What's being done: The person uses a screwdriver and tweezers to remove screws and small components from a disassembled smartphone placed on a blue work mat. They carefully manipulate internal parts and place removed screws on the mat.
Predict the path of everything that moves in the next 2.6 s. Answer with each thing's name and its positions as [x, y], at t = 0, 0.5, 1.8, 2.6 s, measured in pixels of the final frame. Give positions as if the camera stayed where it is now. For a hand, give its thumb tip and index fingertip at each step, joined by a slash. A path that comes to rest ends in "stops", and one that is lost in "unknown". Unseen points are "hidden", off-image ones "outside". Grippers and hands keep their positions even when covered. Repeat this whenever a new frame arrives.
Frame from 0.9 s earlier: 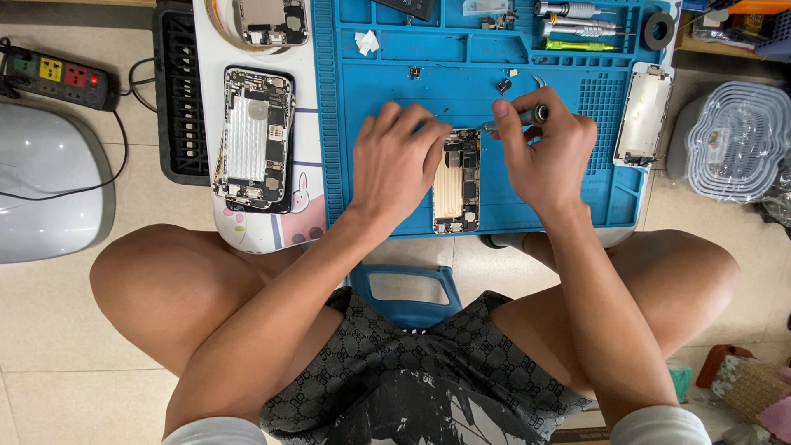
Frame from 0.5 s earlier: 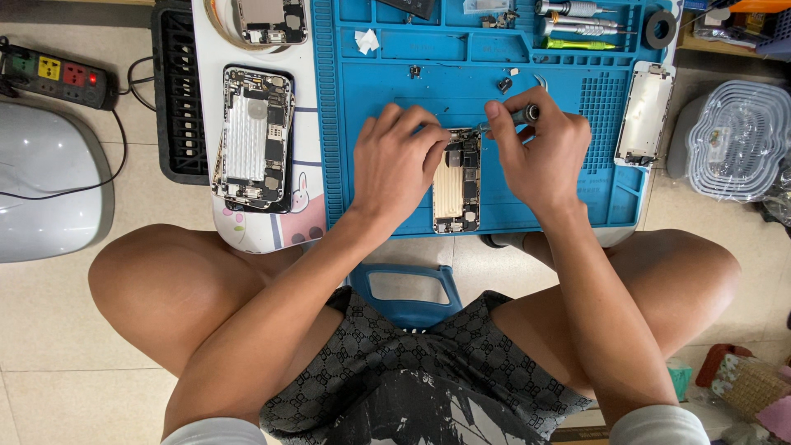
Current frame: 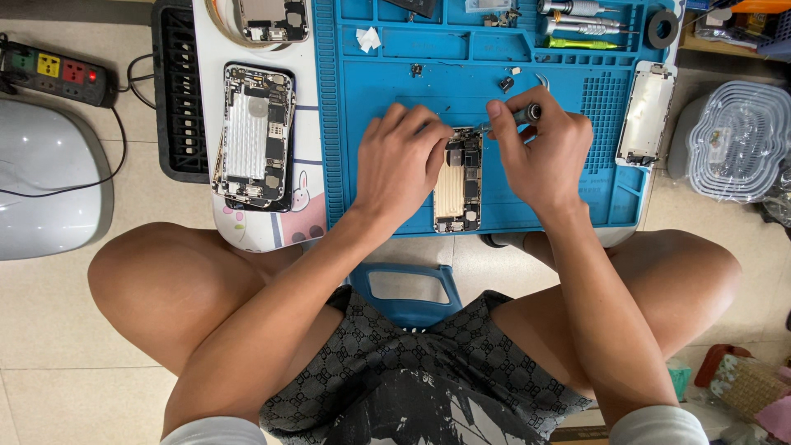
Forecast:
silver precision screwdriver: [515, 119] [534, 119] [529, 120] [513, 120]
left hand: [443, 134]/[449, 139] [460, 143]/[463, 135] [458, 140]/[461, 140] [451, 152]/[450, 147]
right hand: [494, 101]/[501, 117] [530, 97]/[521, 120] [524, 99]/[518, 122] [492, 103]/[500, 117]

